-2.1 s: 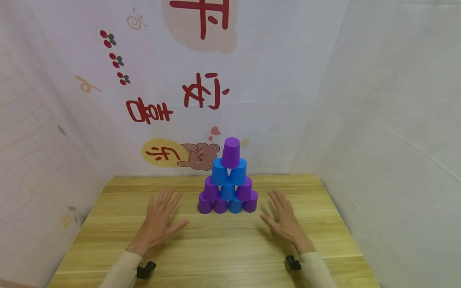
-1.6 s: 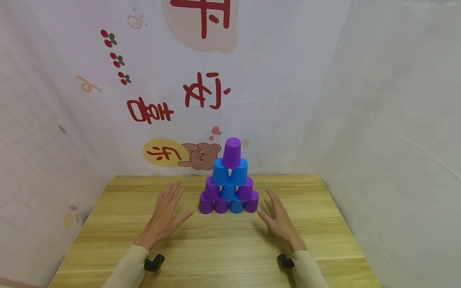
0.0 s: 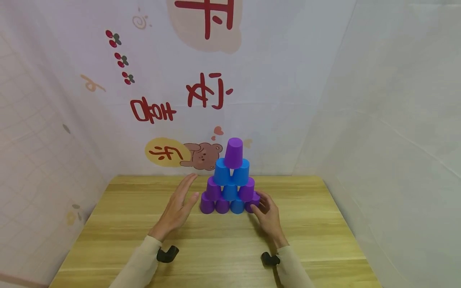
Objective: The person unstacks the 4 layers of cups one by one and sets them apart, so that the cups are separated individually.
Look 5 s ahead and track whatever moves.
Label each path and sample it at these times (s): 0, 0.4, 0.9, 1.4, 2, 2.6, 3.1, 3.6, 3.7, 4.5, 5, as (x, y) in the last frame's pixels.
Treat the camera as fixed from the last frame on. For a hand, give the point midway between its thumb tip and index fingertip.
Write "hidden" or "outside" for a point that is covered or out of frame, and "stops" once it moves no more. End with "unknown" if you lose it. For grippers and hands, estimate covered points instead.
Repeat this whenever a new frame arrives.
purple plastic cup: (234, 153) (234, 153) (234, 153) (234, 153) (234, 153) (235, 152) (230, 150) (214, 151) (210, 151) (182, 162) (177, 185)
left hand: (196, 185) (202, 178) (216, 169) (226, 155) (235, 147) (238, 148) (232, 146) (213, 147) (209, 148) (178, 157) (174, 180)

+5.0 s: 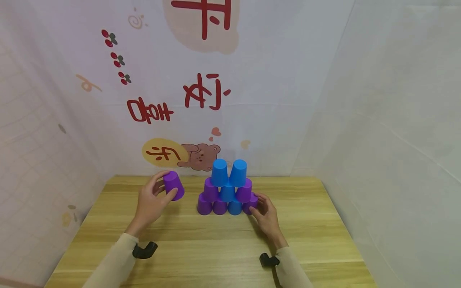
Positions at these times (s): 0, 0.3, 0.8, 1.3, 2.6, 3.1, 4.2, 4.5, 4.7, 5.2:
purple plastic cup: (174, 186) (171, 195) (169, 203) stops
left hand: (171, 181) (169, 191) (166, 199) (166, 203) (166, 204) (167, 197) (188, 184) (197, 178) (201, 174) (211, 170)

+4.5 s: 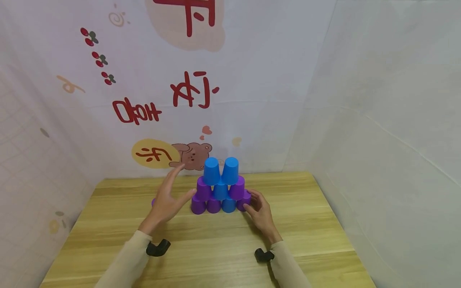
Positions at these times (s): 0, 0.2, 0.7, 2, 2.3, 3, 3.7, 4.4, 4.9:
blue plastic cup: (212, 171) (212, 171) (212, 171) (213, 171) (212, 171) (203, 172) (185, 180) (158, 185) (137, 193)
left hand: (188, 178) (193, 174) (202, 169) (212, 168) (211, 167) (200, 169) (181, 176) (152, 182) (131, 190)

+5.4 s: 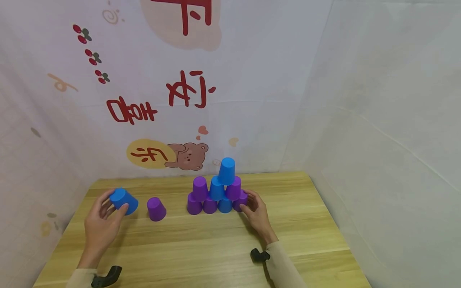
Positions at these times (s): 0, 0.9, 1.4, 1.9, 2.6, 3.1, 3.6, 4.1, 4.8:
blue plastic cup: (125, 202) (135, 211) stops
left hand: (117, 199) (131, 208) (133, 210) (134, 210) (132, 208) (131, 203) (144, 197) (170, 189) (200, 177)

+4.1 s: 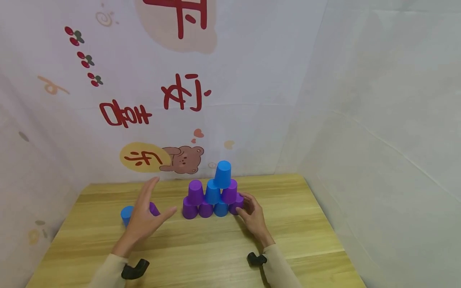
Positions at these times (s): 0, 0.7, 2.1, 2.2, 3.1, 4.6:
blue plastic cup: (223, 174) (223, 174) (223, 175) (223, 175) (221, 173) (181, 186)
left hand: (165, 193) (196, 181) (224, 170) (224, 170) (221, 168) (177, 181)

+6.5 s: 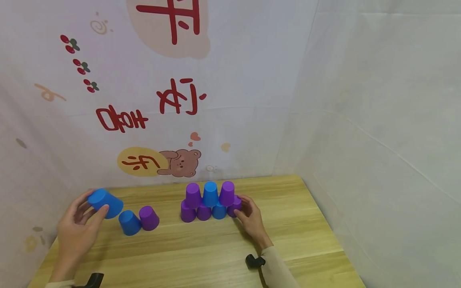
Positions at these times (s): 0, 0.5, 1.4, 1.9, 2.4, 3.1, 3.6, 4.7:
blue plastic cup: (106, 204) (97, 209) (105, 220) (109, 221) stops
left hand: (96, 199) (87, 205) (95, 215) (100, 217) (101, 218) (103, 219) (104, 214) (150, 198)

